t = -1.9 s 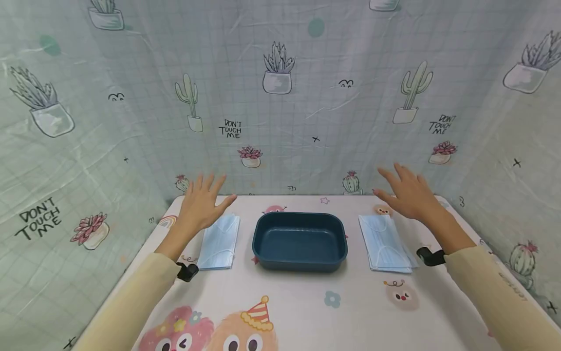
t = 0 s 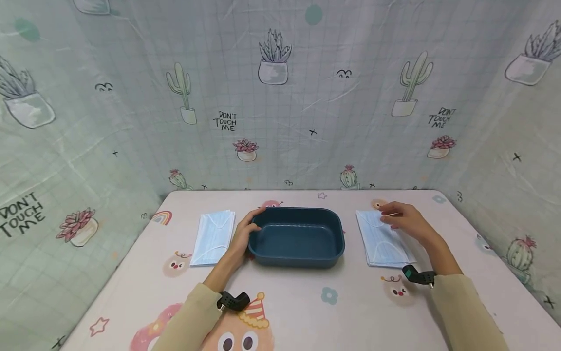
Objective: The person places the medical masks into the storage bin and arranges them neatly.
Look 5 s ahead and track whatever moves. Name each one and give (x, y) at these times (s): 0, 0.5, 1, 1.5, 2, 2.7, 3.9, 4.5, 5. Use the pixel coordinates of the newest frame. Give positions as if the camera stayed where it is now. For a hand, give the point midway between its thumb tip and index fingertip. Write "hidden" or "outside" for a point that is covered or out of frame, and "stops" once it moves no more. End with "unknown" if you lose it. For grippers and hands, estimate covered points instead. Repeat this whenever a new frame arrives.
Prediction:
light blue medical mask: (381, 237) (381, 237) (381, 237) (381, 237) (382, 234) (382, 232) (379, 222) (377, 216) (375, 211)
right hand: (379, 214) (383, 220) (380, 221) (379, 222) (384, 219) (385, 219) (383, 212) (380, 204) (377, 201)

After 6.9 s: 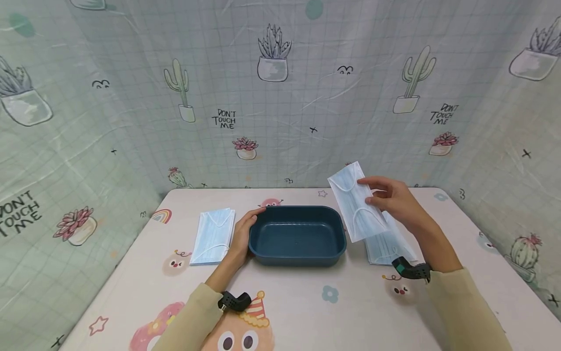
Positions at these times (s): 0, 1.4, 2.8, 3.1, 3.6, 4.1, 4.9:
light blue medical mask: (358, 202) (312, 209) (293, 224) (291, 231) (287, 239) (290, 242) (291, 242)
right hand: (362, 190) (312, 197) (290, 214) (287, 221) (281, 230) (284, 233) (289, 230)

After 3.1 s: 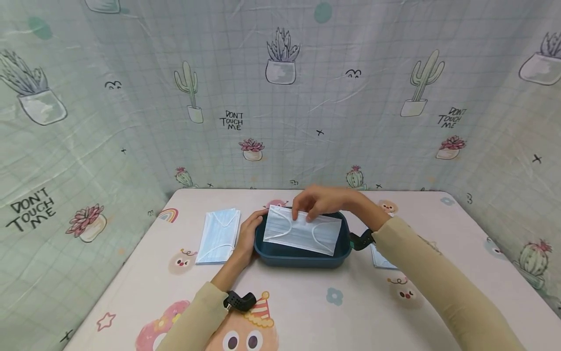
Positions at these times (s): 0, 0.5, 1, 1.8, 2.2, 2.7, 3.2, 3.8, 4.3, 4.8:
light blue medical mask: (302, 230) (298, 238) stops
right hand: (299, 221) (293, 229) (295, 232) (299, 229) (298, 231) (295, 229) (296, 228) (297, 220) (327, 211) (370, 207)

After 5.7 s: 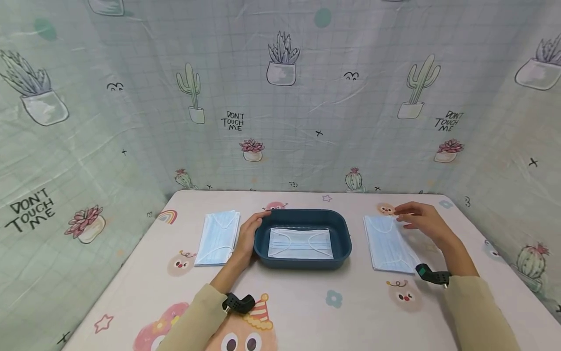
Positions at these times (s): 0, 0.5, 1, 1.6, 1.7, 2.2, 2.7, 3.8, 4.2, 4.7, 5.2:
light blue medical mask: (388, 243) (388, 243) (388, 243) (388, 243) (388, 243) (398, 237) (394, 236) (398, 228) (398, 225) stops
right hand: (396, 213) (398, 220) (392, 224) (393, 225) (393, 225) (397, 225) (395, 219) stops

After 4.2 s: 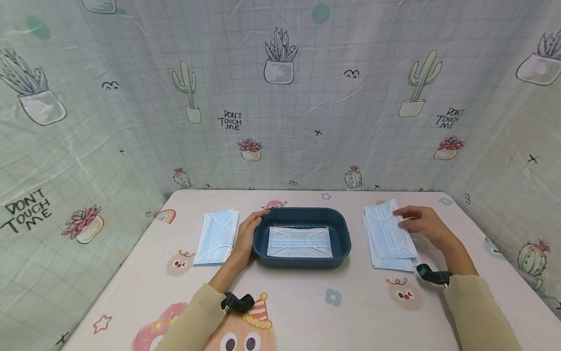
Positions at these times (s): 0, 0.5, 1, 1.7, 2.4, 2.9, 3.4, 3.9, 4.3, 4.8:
light blue medical mask: (390, 230) (391, 227) (391, 227) (392, 222) (392, 217) (387, 212) (382, 211) (380, 210) (376, 208) (372, 206)
right hand: (395, 218) (395, 217) (395, 217) (393, 210) (392, 204) (389, 200) (384, 198) (380, 198) (378, 197) (374, 196)

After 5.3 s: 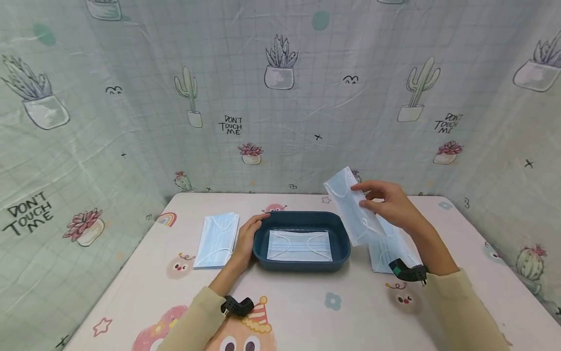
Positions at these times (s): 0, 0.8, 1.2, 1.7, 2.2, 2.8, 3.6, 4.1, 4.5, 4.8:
light blue medical mask: (354, 207) (334, 207) (325, 210) (317, 218) (310, 225) (301, 237) (299, 243) stops
right hand: (355, 196) (332, 198) (321, 199) (313, 207) (305, 212) (295, 225) (292, 231) stops

